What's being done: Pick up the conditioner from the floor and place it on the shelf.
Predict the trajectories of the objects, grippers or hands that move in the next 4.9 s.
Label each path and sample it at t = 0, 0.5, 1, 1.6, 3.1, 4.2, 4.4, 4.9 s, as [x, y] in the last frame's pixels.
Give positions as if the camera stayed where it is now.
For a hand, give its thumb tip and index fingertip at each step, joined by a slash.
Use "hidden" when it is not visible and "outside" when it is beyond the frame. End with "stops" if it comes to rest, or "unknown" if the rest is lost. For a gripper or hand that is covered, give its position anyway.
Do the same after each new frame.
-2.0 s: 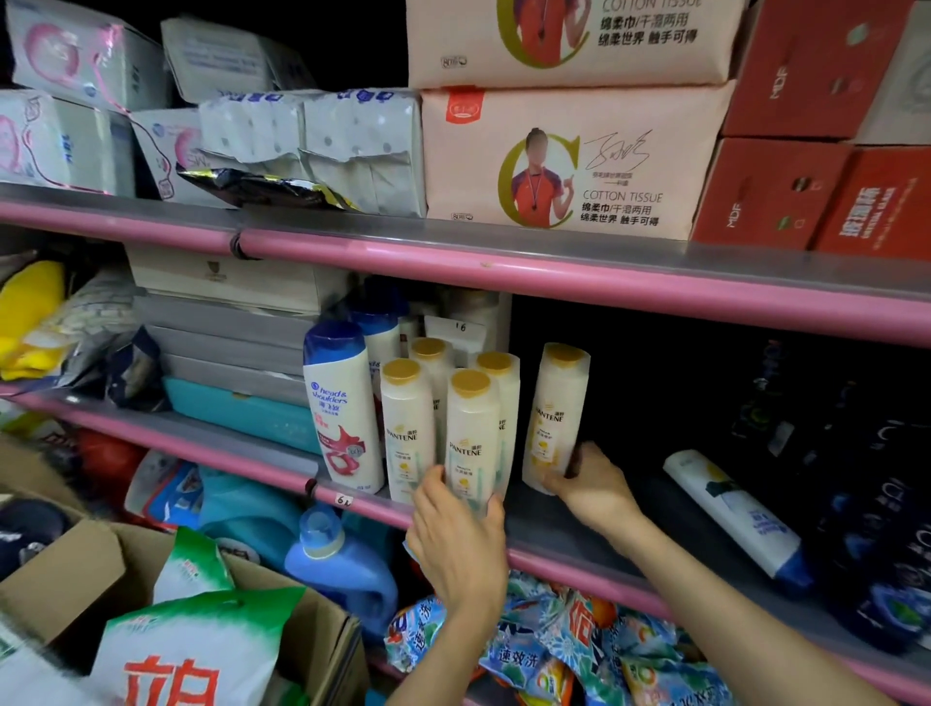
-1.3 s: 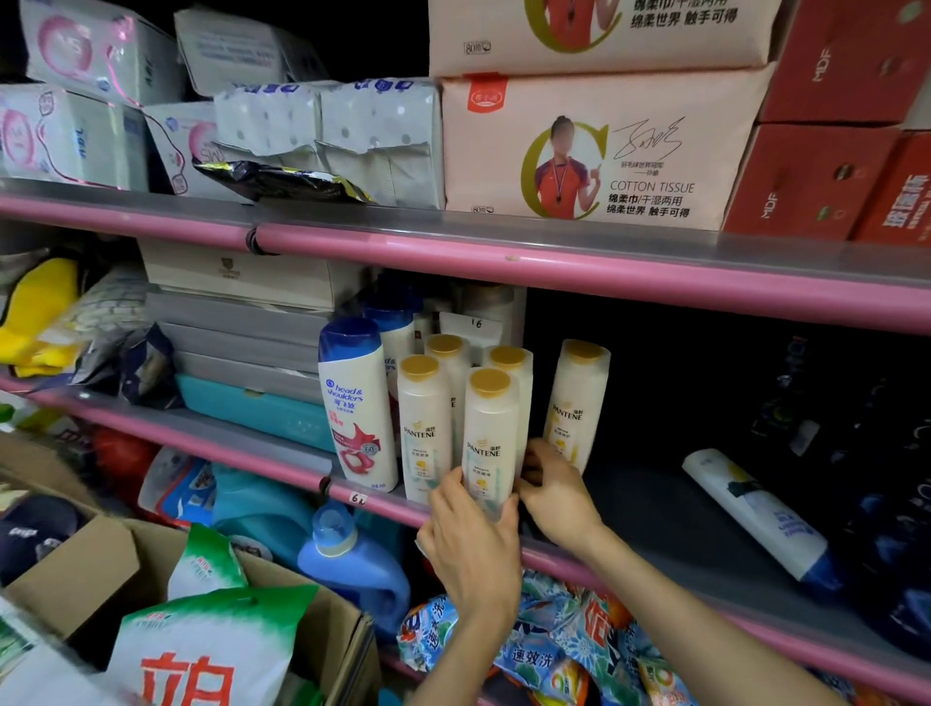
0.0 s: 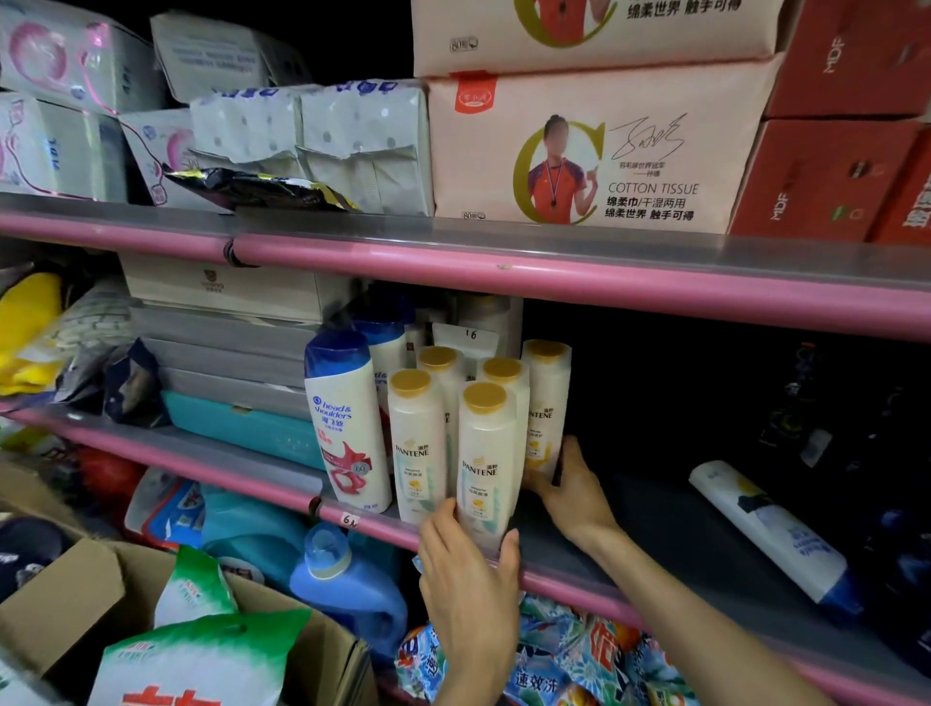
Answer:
white Pantene bottle with gold cap: hidden hidden hidden outside outside [721, 554] [745, 565] [745, 565]
left hand: [514, 525]/[455, 495] [508, 527]/[457, 499] [507, 527]/[457, 498] [408, 655]/[400, 631] outside outside/[547, 703] [582, 692]/[632, 670] [634, 656]/[648, 582]
right hand: [517, 469]/[539, 441] [517, 470]/[520, 448] [516, 473]/[520, 450] [513, 633]/[493, 631] outside [717, 653]/[757, 573] outside outside

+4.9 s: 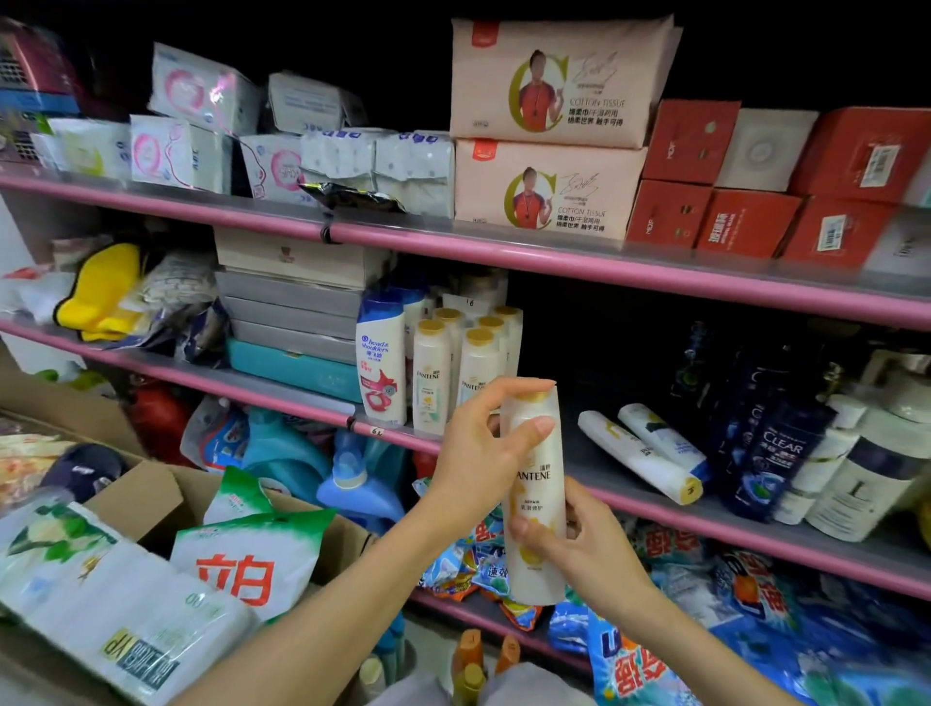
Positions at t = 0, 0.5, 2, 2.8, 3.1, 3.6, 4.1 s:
white Pantene bottle with gold cap: [534, 495] [533, 463] [523, 346] stops
white Pantene bottle with gold cap: [639, 456] [639, 456] [639, 456] [639, 456] [639, 456] [626, 443] [648, 438]
left hand: [546, 418]/[552, 383] [547, 406]/[537, 360] [502, 460]/[463, 433] [496, 449]/[458, 430] [492, 444]/[456, 427] [521, 432]/[529, 423] [629, 489]/[626, 419]
right hand: [510, 517]/[515, 482] [522, 511]/[527, 475] [509, 391]/[510, 374] [508, 391]/[511, 375] [509, 393]/[513, 378] [605, 465]/[613, 418] [644, 432]/[641, 433]

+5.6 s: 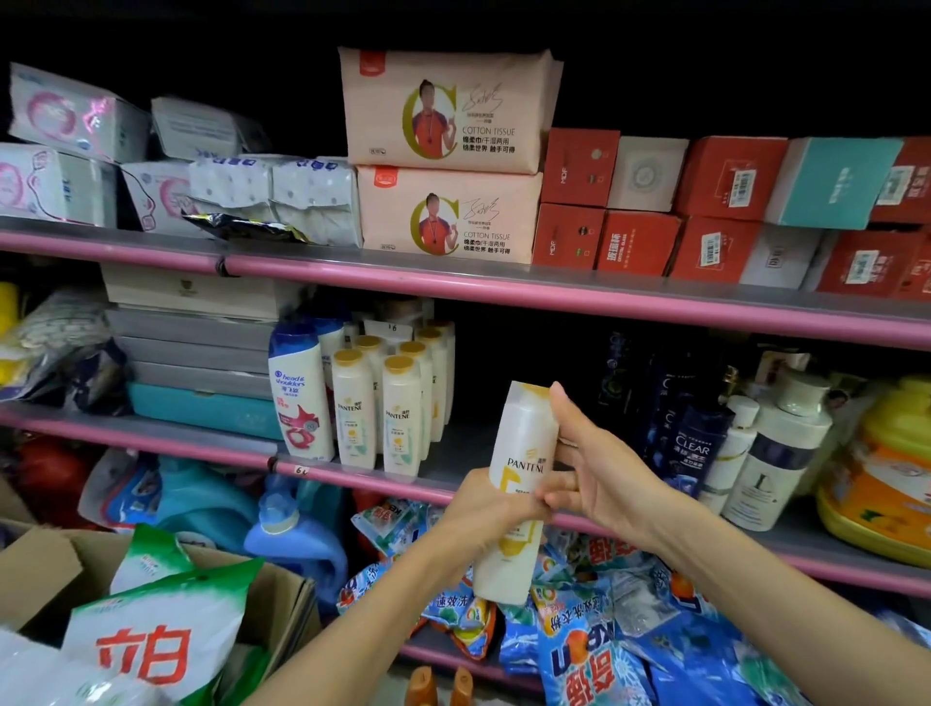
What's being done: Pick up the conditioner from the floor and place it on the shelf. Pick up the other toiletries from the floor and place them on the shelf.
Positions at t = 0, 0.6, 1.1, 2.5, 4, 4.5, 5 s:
white Pantene bottle with gold cap: [516, 492] [520, 412] [502, 418] [468, 348] hidden hidden hidden
green shampoo bottle: hidden hidden hidden hidden outside outside [420, 700]
left hand: [552, 518]/[546, 504] [459, 491]/[448, 475] [424, 452]/[380, 439] [438, 484]/[397, 455] [327, 701]/[316, 692] outside/[321, 702] outside
right hand: [543, 396]/[513, 431] [507, 394]/[522, 388] [483, 457]/[501, 433] [452, 396]/[456, 379] [419, 639]/[405, 639] unknown

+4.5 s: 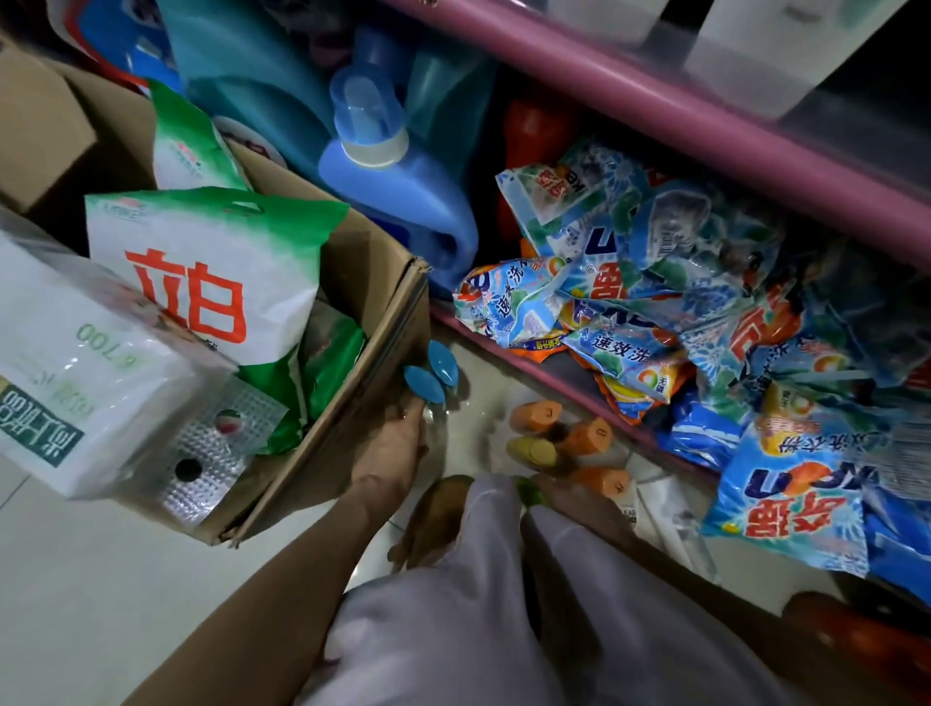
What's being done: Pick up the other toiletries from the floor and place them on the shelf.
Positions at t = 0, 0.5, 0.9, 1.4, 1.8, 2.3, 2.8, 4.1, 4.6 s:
white Pantene bottle with gold cap: hidden [422, 458] [418, 460] hidden hidden hidden hidden hidden outside
green shampoo bottle: [557, 500] [570, 489] outside outside outside stops
left hand: [417, 433]/[425, 395] [423, 451]/[397, 422] [437, 431]/[370, 367] unknown

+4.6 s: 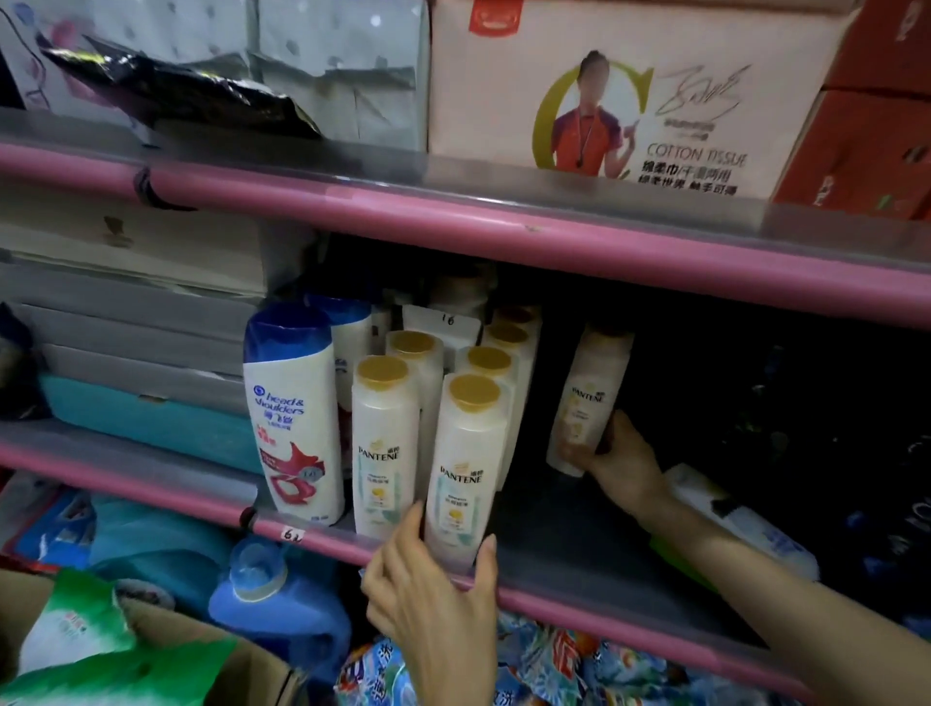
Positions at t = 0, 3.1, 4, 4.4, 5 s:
green shampoo bottle: [681, 560] [681, 560] [713, 556] [718, 562] [659, 538]
left hand: [501, 550]/[427, 509] [493, 549]/[423, 513] outside/[688, 591] [814, 627]/[775, 539] [697, 517]/[674, 469]
right hand: [560, 442]/[583, 414] [607, 323]/[583, 304] [728, 558]/[706, 471] [723, 541]/[696, 578] [704, 480]/[675, 504]

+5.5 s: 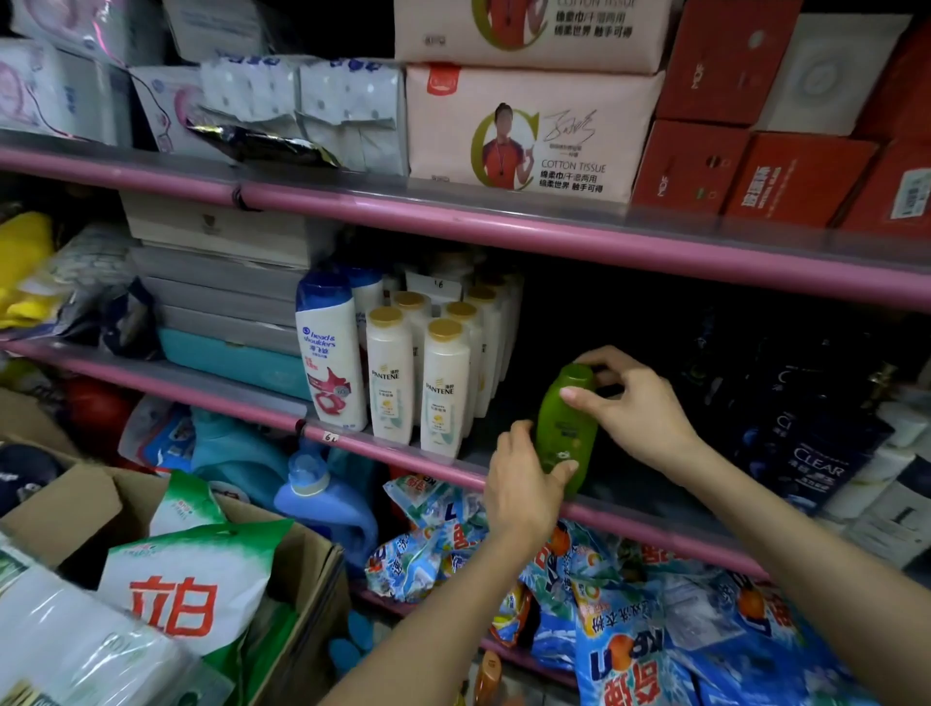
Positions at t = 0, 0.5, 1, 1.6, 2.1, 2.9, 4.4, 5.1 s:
green shampoo bottle: [567, 429] [500, 414] [500, 414] [502, 406] stops
yellow shampoo bottle: outside outside outside outside [436, 688] [414, 660] [539, 617] [560, 541]
orange shampoo bottle: hidden hidden outside outside outside [592, 689] [676, 496] [676, 496]
left hand: [575, 458]/[535, 425] [522, 457]/[469, 444] [519, 458]/[467, 446] [466, 582]/[462, 581] outside/[462, 675] [407, 650]/[411, 627] [562, 518]/[562, 453] [579, 489]/[559, 400]
right hand: [561, 389]/[570, 367] [494, 373]/[510, 360] [492, 374]/[506, 359] [492, 541]/[485, 531] [510, 699]/[485, 676] [610, 677]/[623, 676] [510, 631]/[528, 575] [542, 538]/[550, 485]

